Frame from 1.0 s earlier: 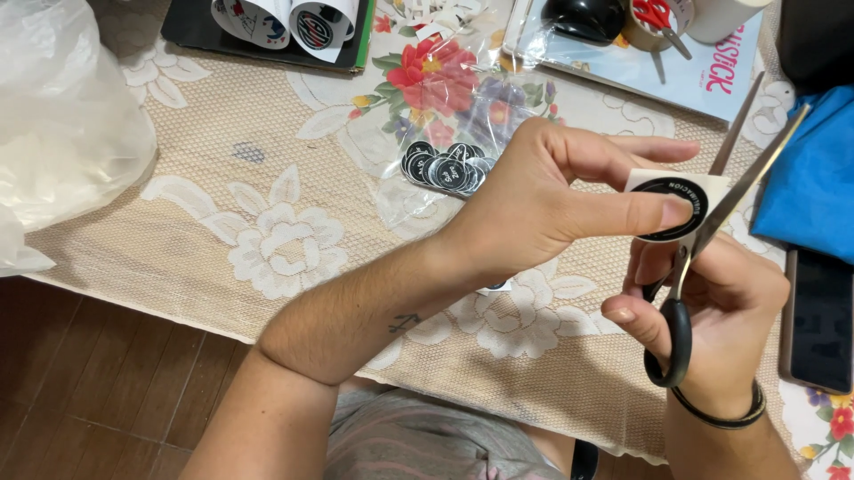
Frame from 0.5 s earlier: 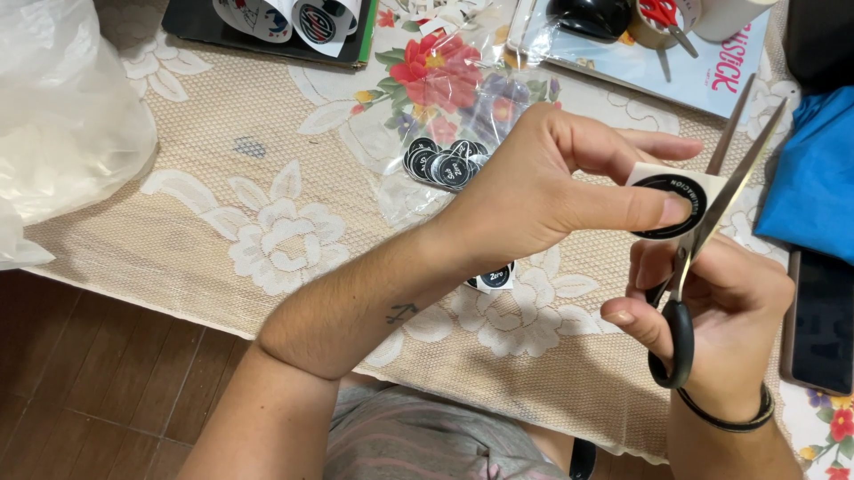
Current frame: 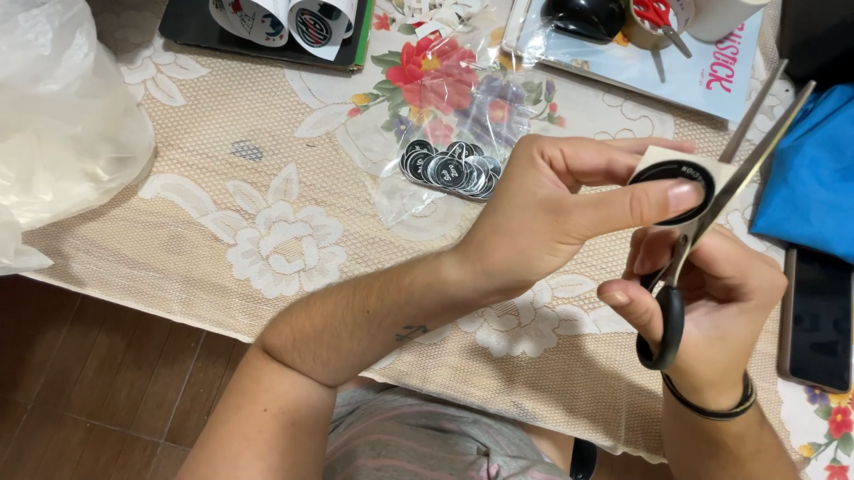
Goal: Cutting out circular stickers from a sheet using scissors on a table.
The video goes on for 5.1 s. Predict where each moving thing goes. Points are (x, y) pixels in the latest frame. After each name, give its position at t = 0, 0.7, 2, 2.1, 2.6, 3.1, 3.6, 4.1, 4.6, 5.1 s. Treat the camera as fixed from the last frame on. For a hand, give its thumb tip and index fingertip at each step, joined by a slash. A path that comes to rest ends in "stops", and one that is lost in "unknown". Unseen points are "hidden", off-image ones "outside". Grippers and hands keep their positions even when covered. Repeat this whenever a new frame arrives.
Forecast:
black-handled scissors: (683, 243) (688, 251) (683, 248) (680, 250) (678, 252) (673, 257) (676, 253) (683, 245) (684, 252) (678, 260)
round black sticker with white backing: (673, 191) (670, 208) (666, 204) (664, 206) (660, 209) (651, 211) (648, 207) (666, 203) (665, 208) (655, 214)
left hand: (690, 196)/(690, 209) (687, 216)/(669, 233) (683, 211)/(679, 221) (679, 214)/(679, 218) (679, 218)/(673, 221) (667, 225)/(658, 228) (663, 217)/(663, 214) (681, 211)/(681, 209) (678, 221)/(682, 208) (672, 228)/(670, 216)
right hand: (605, 287)/(637, 277) (621, 302)/(641, 285) (615, 298)/(640, 281) (611, 304)/(634, 285) (606, 304)/(639, 296) (600, 317)/(639, 296) (598, 313)/(636, 292) (618, 297)/(639, 284) (615, 304)/(640, 293) (608, 320)/(638, 294)

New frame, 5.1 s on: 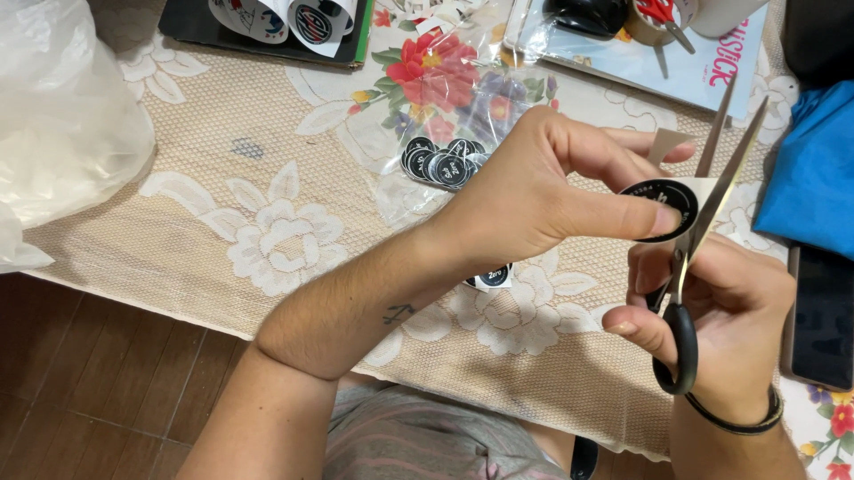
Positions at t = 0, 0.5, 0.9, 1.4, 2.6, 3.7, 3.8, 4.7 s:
black-handled scissors: (682, 256) (689, 245) (686, 249) (681, 251) (691, 240) (684, 252) stops
round black sticker with white backing: (659, 209) (675, 189) (668, 211) (663, 210) (677, 196) (663, 210) (665, 208) (668, 196)
left hand: (676, 223)/(674, 212) (683, 193)/(687, 186) (682, 214)/(684, 207) (681, 216)/(679, 211) (684, 205)/(686, 197) (678, 224)/(662, 218) (677, 221)/(665, 215) (675, 205)/(678, 189)
right hand: (611, 317)/(641, 290) (611, 298)/(643, 281) (620, 311)/(633, 286) (609, 304)/(640, 292) (615, 292)/(643, 273) (609, 309)/(645, 291) stops

